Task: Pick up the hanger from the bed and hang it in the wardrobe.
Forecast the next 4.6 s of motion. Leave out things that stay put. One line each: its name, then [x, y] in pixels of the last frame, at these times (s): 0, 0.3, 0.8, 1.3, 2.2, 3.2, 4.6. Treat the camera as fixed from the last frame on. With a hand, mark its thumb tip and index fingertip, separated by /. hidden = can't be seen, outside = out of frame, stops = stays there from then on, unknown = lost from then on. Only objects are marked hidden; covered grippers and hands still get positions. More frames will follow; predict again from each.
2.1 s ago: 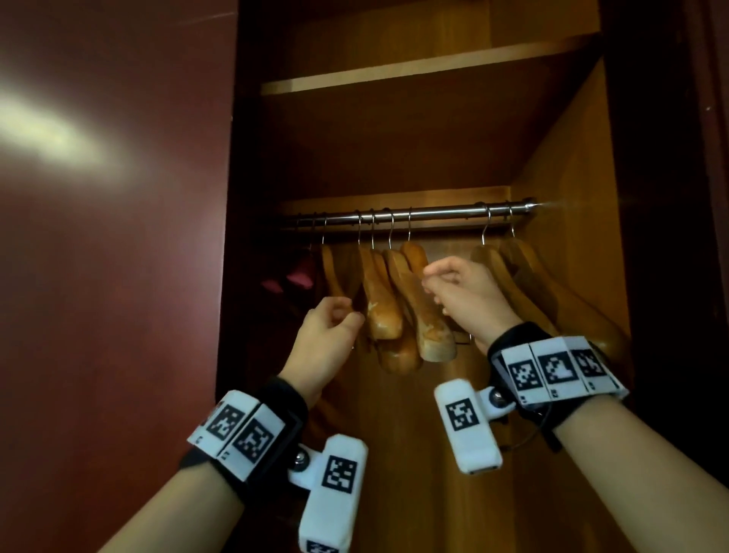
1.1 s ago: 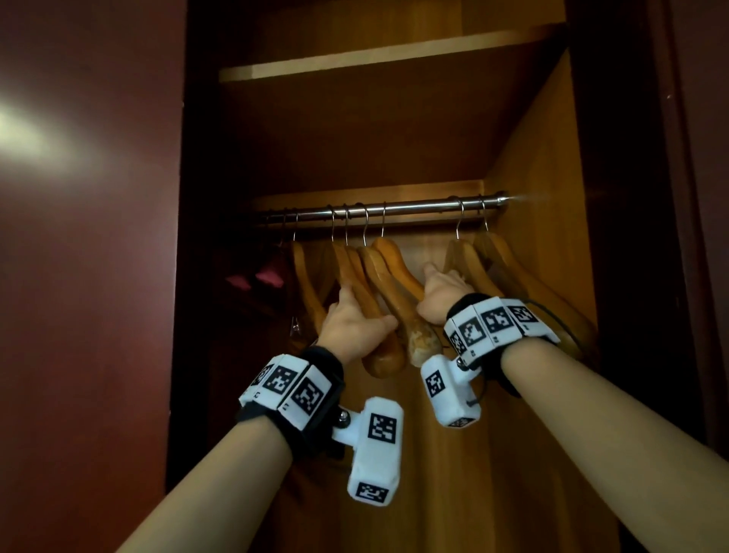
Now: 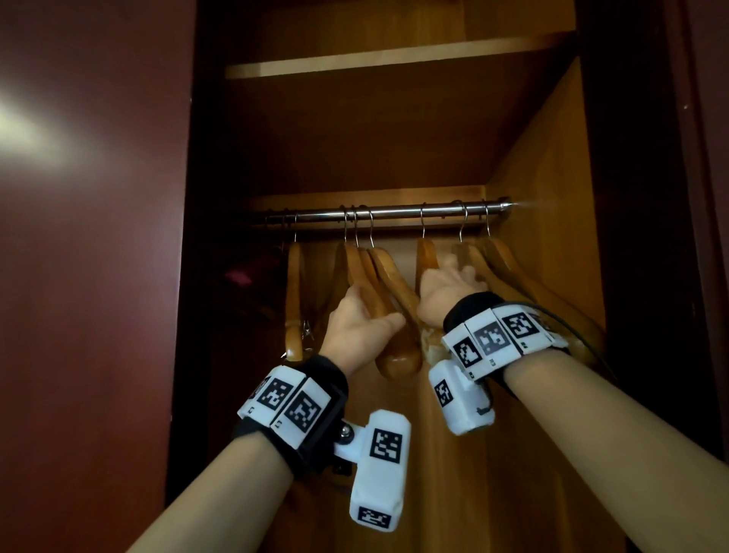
pale wide wooden hanger: [403, 299] [387, 287] [388, 285] [394, 282] [408, 262] stops
dark wide wooden hanger: [388, 312] [388, 312] [388, 312] [388, 312] [374, 303] [380, 310] [392, 314]
glossy wide wooden hanger: [362, 287] [355, 288] [348, 287] [347, 289] [347, 283] [351, 306] [351, 306]
slim wooden hanger with clips: [294, 299] [294, 299] [294, 299] [294, 299] [294, 299] [291, 276] [315, 287]
left hand: [404, 317]/[371, 287] [388, 318]/[356, 286] [380, 316]/[340, 281] [377, 317]/[334, 285] [367, 310]/[328, 280] [312, 307]/[300, 284] [309, 302]/[276, 270]
right hand: [427, 309]/[432, 293] [397, 310]/[404, 304] [411, 306]/[411, 304] [407, 302]/[415, 302] [361, 316]/[389, 295] [367, 298]/[388, 300] [342, 288]/[367, 282]

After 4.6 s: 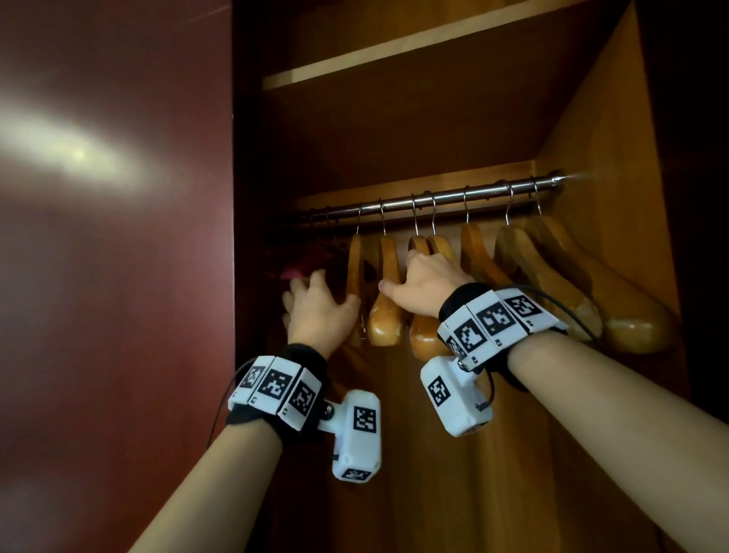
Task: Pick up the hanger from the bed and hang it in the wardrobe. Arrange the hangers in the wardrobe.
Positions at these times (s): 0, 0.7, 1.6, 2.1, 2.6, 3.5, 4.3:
slim wooden hanger with clips: [354, 279] [370, 281] [370, 281] [370, 281] [370, 281] hidden hidden
red padded hanger: [298, 271] [316, 257] [319, 262] [318, 260] [325, 255] [284, 299] hidden
left hand: [350, 294]/[319, 266] [309, 282]/[308, 273] [312, 288]/[289, 267] [320, 280]/[310, 278] [334, 280]/[316, 260] [250, 337]/[275, 328] outside
right hand: [380, 279]/[406, 272] [379, 277]/[402, 273] [400, 272]/[424, 266] [396, 275]/[419, 268] [401, 270]/[423, 269] [315, 305]/[309, 329] outside

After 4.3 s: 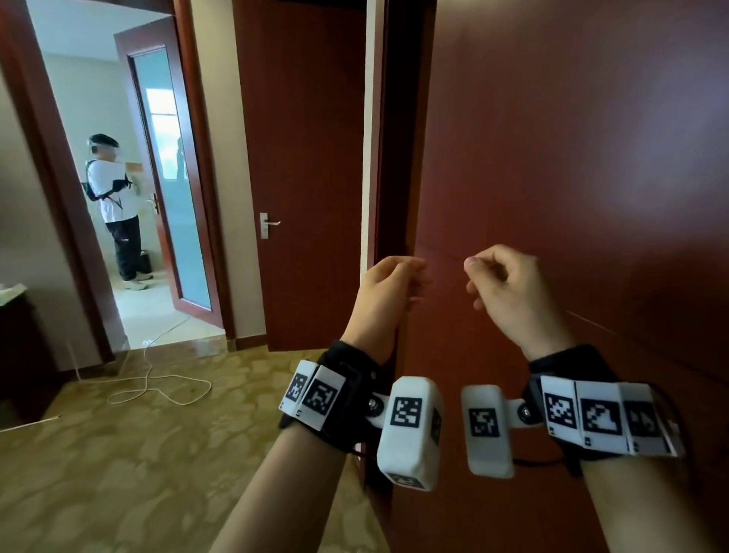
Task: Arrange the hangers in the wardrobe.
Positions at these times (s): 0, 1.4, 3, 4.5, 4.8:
dark red sliding wardrobe door: [569, 262] [479, 244] [519, 169] [619, 86] [638, 75]
left hand: [414, 265]/[429, 264] [414, 234]/[423, 234] [447, 245]/[468, 251] [538, 281]/[537, 276] [513, 239]/[523, 240]
right hand: [468, 259]/[464, 273] [414, 211]/[409, 210] [418, 190]/[426, 185] [526, 215]/[577, 189] [542, 213]/[597, 190]

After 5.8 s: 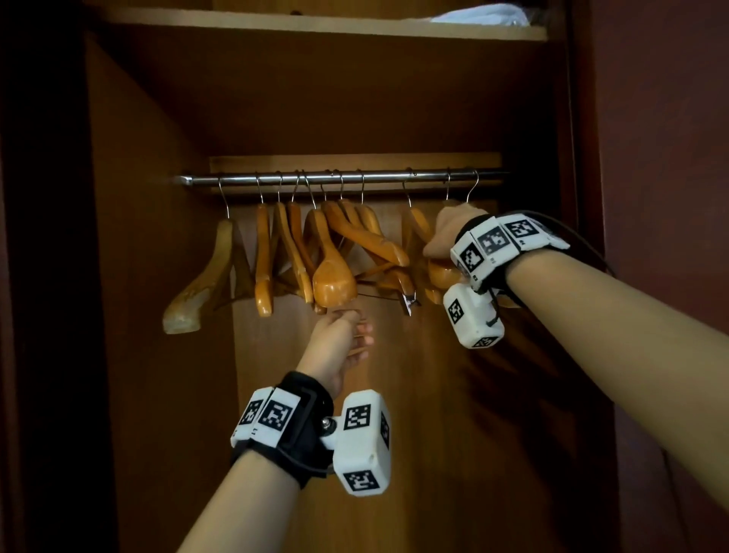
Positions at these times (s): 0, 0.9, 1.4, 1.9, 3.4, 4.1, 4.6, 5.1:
wide honey-colored hanger with bar: [431, 245] [432, 230] [424, 230] [428, 295] [448, 435] [464, 394] [431, 381] [386, 372]
left hand: [357, 313]/[368, 312] [369, 316]/[381, 315] [367, 326]/[381, 323] [354, 347]/[368, 342] [473, 438]/[463, 434] [416, 481]/[420, 472] [360, 424]/[357, 422] [322, 412]/[328, 408]
right hand: [431, 250]/[445, 249] [447, 250]/[451, 248] [430, 231]/[437, 216] [434, 284]/[436, 273] [495, 412]/[499, 348] [485, 415]/[491, 391] [443, 410]/[451, 384] [453, 449]/[471, 452]

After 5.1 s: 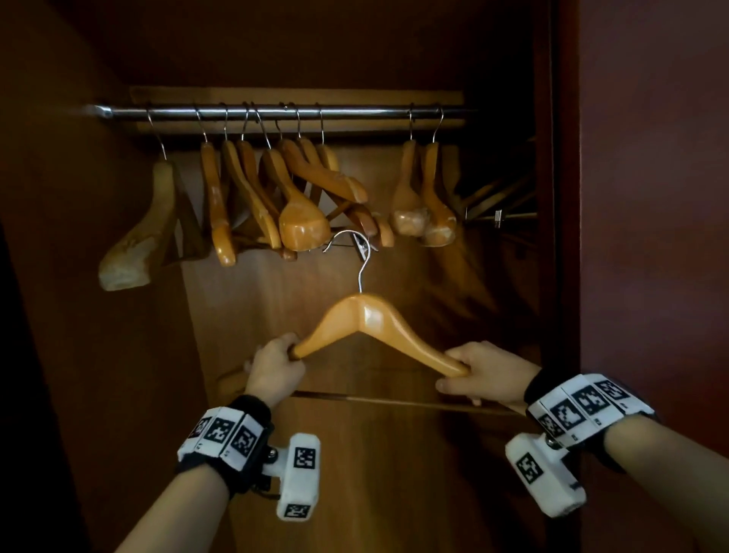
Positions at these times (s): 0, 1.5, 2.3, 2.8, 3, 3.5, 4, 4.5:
wide honey-colored hanger with bar: [362, 319] [453, 247] [384, 173] [374, 140] [367, 149] [356, 165] [383, 208] [383, 208]
slim orange hanger with bar: [321, 177] [321, 177] [321, 177] [321, 177] [321, 177] [321, 177] [321, 177] [303, 183]
broad round-ended wooden hanger: [297, 209] [297, 209] [263, 210] [275, 210] [279, 212] [288, 207] [291, 206] [259, 200]
left hand: [299, 365]/[305, 360] [383, 233]/[362, 238] [335, 213]/[327, 226] [344, 214]/[329, 225] [347, 218]/[329, 221] [354, 223]/[343, 217] [349, 235]/[326, 224] [287, 211]/[278, 219]
right hand: [434, 384]/[451, 384] [510, 325]/[554, 338] [408, 212]/[410, 182] [384, 154]/[388, 138] [368, 189]/[369, 153] [371, 194]/[365, 185] [311, 129]/[329, 162] [303, 210]/[324, 209]

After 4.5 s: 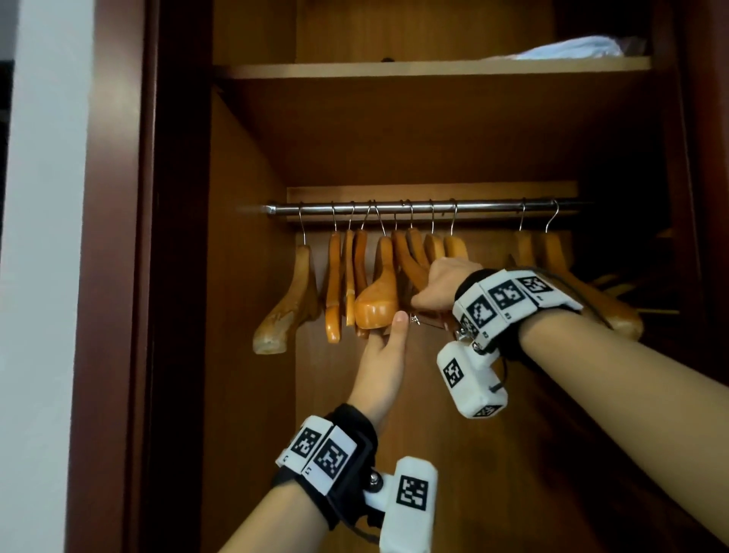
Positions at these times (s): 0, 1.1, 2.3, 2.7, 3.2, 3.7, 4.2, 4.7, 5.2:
wide honey-colored hanger with bar: [458, 251] [458, 251] [458, 251] [458, 251] [458, 251] [458, 251] [497, 298] [478, 301] [447, 298]
slim orange hanger with bar: [415, 271] [399, 282] [413, 502] [400, 506] outside outside [672, 453] [659, 398] [578, 370]
broad round-ended wooden hanger: [380, 291] [357, 286] [418, 305] stops
left hand: [404, 303]/[391, 305] [372, 297]/[369, 304] [400, 480]/[398, 507] [400, 499]/[391, 496] outside/[432, 534] [490, 482]/[479, 451] [548, 335]/[524, 360] [497, 319]/[509, 340] [448, 320]/[460, 345]
right hand: [415, 300]/[435, 301] [414, 294]/[416, 297] [560, 470]/[561, 472] [507, 503]/[523, 510] outside outside [610, 476]/[610, 476] [602, 423]/[611, 437] [534, 388]/[537, 395]

